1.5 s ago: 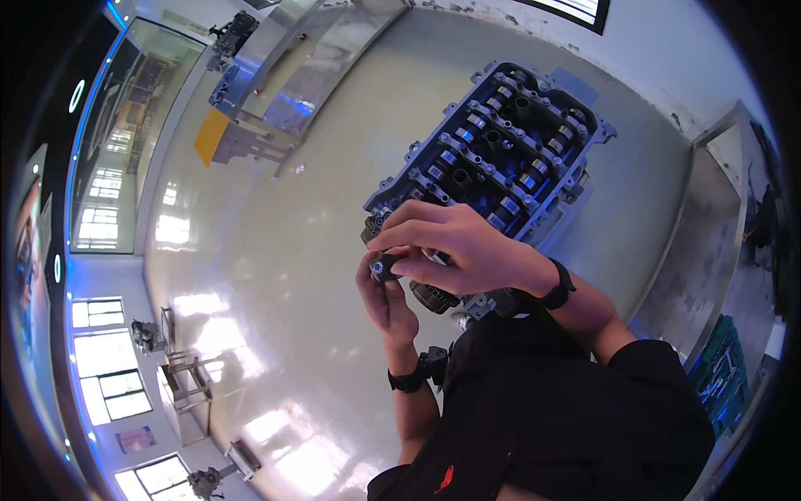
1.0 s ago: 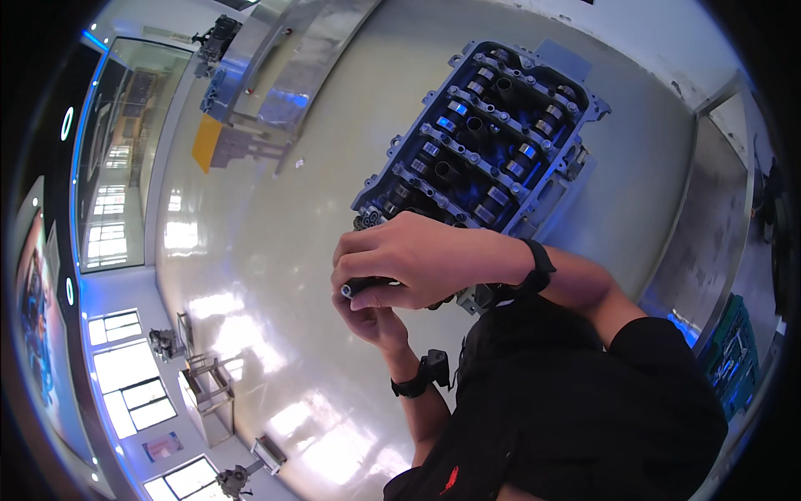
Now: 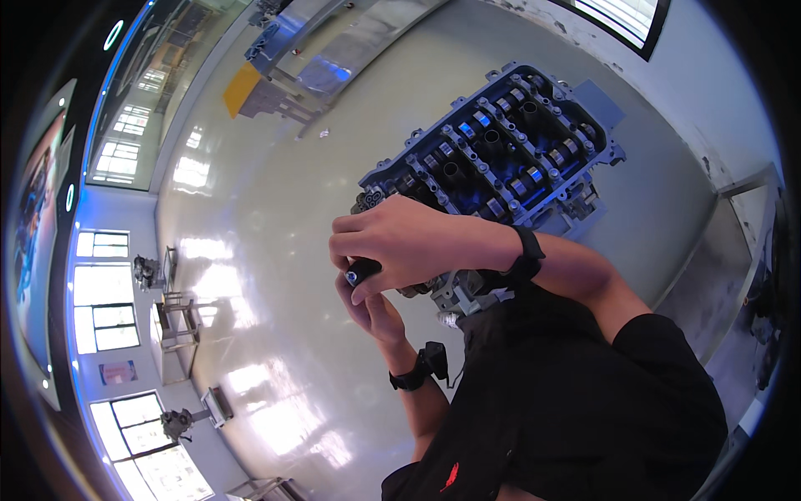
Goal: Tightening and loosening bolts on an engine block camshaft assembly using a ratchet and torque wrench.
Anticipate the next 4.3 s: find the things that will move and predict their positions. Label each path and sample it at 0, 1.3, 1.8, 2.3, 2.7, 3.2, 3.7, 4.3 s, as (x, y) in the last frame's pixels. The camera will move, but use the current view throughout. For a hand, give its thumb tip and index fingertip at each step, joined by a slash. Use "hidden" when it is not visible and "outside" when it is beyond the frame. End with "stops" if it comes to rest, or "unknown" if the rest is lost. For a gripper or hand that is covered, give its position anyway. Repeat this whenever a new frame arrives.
black-handled socket driver: (360, 272) (354, 268) (356, 264) (349, 263) (359, 265) (356, 261) (355, 251) (350, 253)
left hand: (368, 286)/(359, 265) (378, 263)/(354, 246) (372, 265)/(353, 251) (358, 268)/(351, 250) (386, 262)/(358, 249) (384, 259)/(365, 247) (372, 257)/(357, 250) (369, 258)/(361, 253)
right hand: (365, 296)/(358, 266) (365, 280)/(349, 255) (365, 282)/(356, 263) (367, 287)/(359, 252) (363, 287)/(360, 253) (352, 276)/(359, 240) (359, 266)/(356, 241) (350, 272)/(352, 244)

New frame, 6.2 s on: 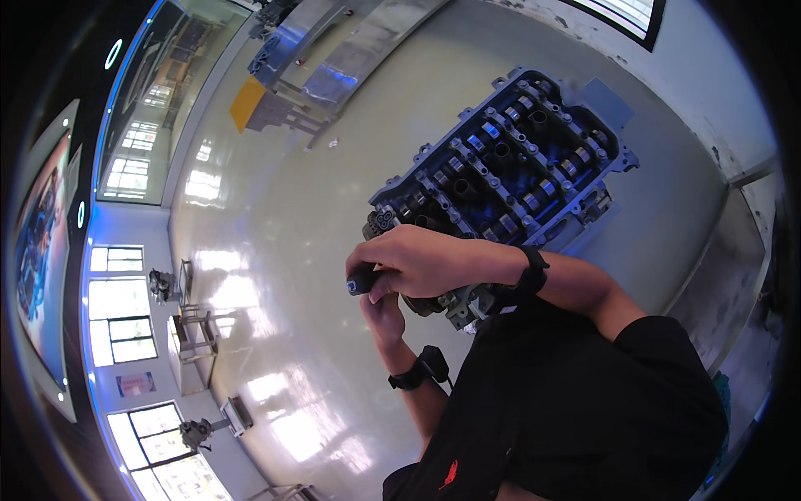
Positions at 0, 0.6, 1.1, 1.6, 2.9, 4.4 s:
black-handled socket driver: (362, 279) (367, 281) (378, 211) (455, 182) (414, 227) (400, 255)
left hand: (391, 280)/(393, 268) (392, 283)/(396, 271) (387, 271)/(385, 259) (422, 267)/(416, 261) (437, 291)/(407, 237) (353, 261)/(364, 194)
right hand: (379, 288)/(357, 272) (372, 298)/(360, 276) (372, 245)/(358, 204) (449, 201)/(443, 163) (427, 255)/(426, 211) (450, 309)/(422, 233)

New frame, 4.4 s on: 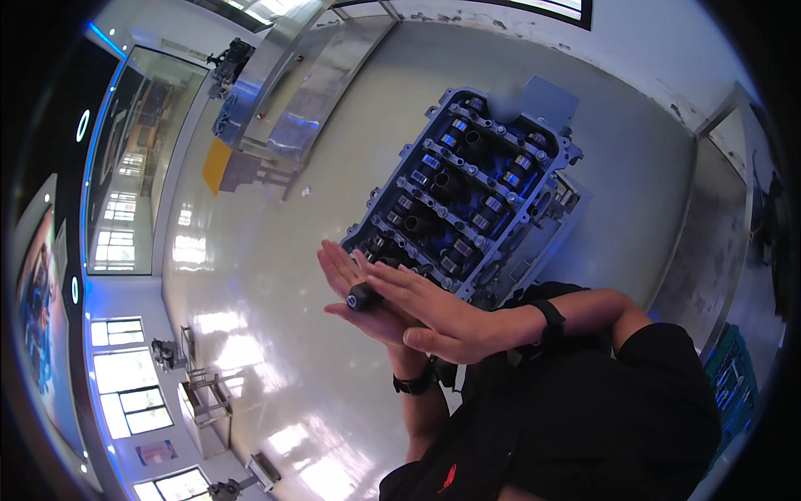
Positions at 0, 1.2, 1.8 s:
black-handled socket driver: (362, 298) (392, 296) (370, 258)
left hand: (323, 310)/(326, 248) (372, 326)/(359, 260) (380, 336)/(352, 282)
right hand: (411, 339)/(376, 276) (384, 264)/(358, 219) (372, 231)/(352, 196)

